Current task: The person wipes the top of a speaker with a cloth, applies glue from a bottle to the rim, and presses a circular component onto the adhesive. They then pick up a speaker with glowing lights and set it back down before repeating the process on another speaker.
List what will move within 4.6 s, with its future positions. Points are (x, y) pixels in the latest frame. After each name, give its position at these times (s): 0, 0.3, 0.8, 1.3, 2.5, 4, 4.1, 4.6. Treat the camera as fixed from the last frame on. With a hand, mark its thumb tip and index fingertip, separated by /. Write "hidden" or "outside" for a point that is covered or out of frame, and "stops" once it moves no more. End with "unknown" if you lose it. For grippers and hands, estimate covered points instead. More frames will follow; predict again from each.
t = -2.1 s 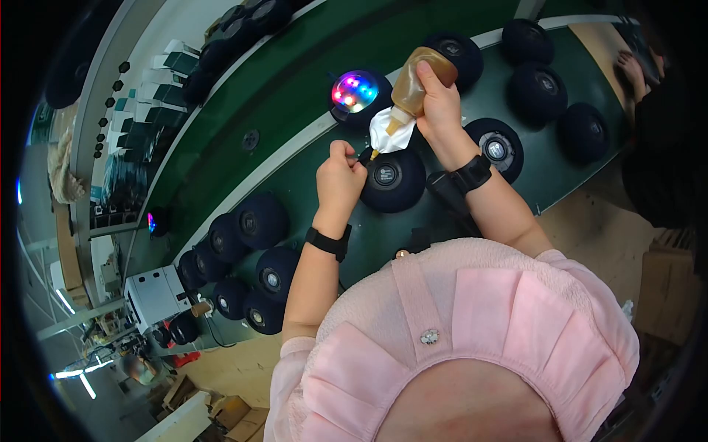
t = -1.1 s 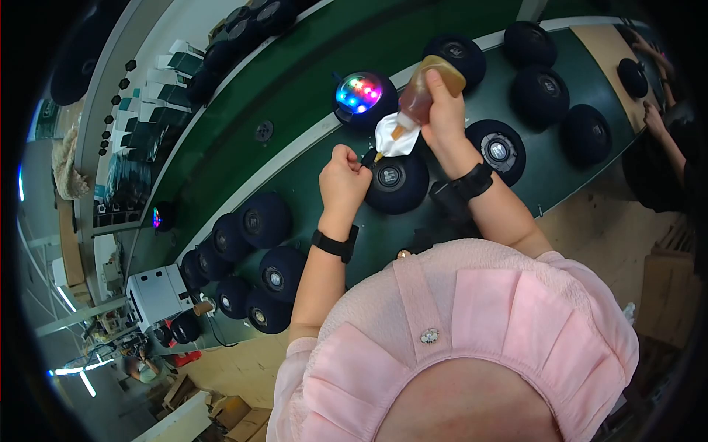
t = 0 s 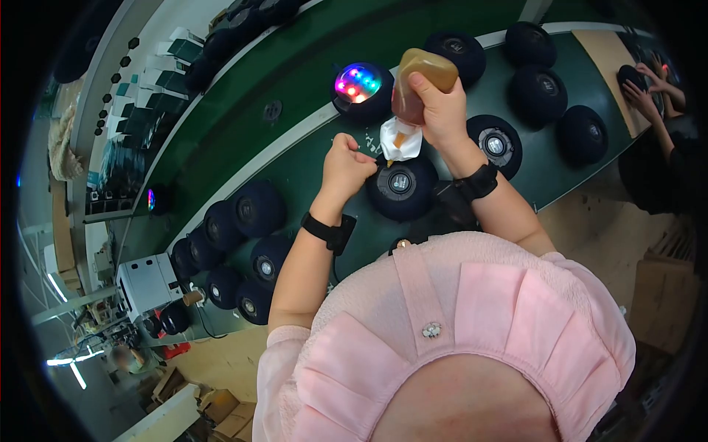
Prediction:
amber glue bottle with white cloth around its nozzle: (418, 91) (397, 92) (419, 99) (450, 97) (438, 100) (557, 104) (560, 102) (530, 96)
round dark navy speaker: (403, 187) (400, 188) (405, 187) (413, 188) (419, 193) (438, 178) (442, 172) (435, 164)
left hand: (369, 166)/(355, 149) (372, 165)/(356, 149) (376, 165)/(360, 151) (379, 176)/(366, 159) (386, 168)/(372, 154) (425, 194)/(401, 152) (435, 183)/(414, 143) (235, 191)/(226, 200)
right hand: (410, 75)/(421, 62) (382, 83)/(399, 64) (403, 98)/(427, 72) (471, 73)/(450, 80) (431, 87)/(446, 73) (586, 93)/(562, 81) (589, 95)/(565, 81) (560, 79)/(534, 68)

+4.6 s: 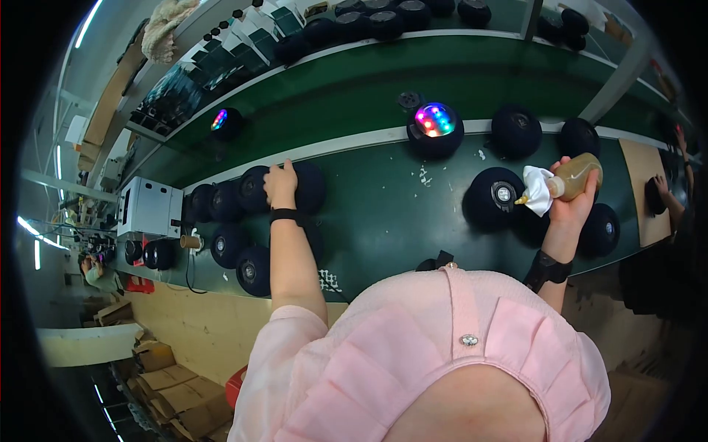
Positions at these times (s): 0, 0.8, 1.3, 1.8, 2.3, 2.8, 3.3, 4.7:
amber glue bottle with white cloth around its nozzle: (568, 180) (512, 160) (486, 143) (444, 137) (437, 141) (481, 145) (498, 159) (474, 153)
round dark navy speaker: (299, 186) (411, 212) (416, 215) (421, 216) (423, 215) (428, 215) (429, 211) (427, 225)
left hand: (292, 162)/(277, 166) (400, 195)/(406, 182) (401, 186)/(401, 166) (404, 189)/(396, 171) (406, 189)/(400, 170) (407, 196)/(399, 179) (419, 191)/(412, 178) (403, 202)/(397, 187)
right hand: (595, 172)/(578, 159) (533, 143)/(516, 139) (500, 126)/(493, 122) (433, 132)/(454, 117) (420, 146)/(450, 118) (491, 128)/(488, 124) (519, 142)/(503, 144) (483, 137)/(482, 132)

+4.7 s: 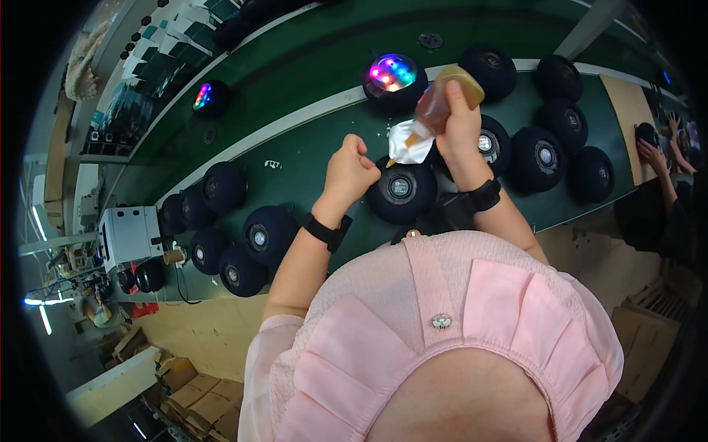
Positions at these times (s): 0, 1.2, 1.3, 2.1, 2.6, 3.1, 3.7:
amber glue bottle with white cloth around its nozzle: (442, 103) (428, 106) (419, 108) (418, 125) (496, 106) (497, 113) (496, 114)
round dark navy speaker: (403, 190) (404, 199) (403, 199) (404, 199) (405, 196) (402, 199) (396, 203)
left hand: (372, 170)/(361, 155) (377, 175)/(368, 156) (377, 175)/(367, 156) (377, 176)/(369, 154) (375, 184)/(366, 164) (396, 187)/(398, 162) (384, 190)/(385, 150)
right hand: (451, 84)/(449, 78) (426, 90)/(433, 79) (412, 97)/(424, 82) (397, 134)/(430, 92) (523, 88)/(494, 83) (525, 94)/(494, 90) (521, 96)/(493, 92)

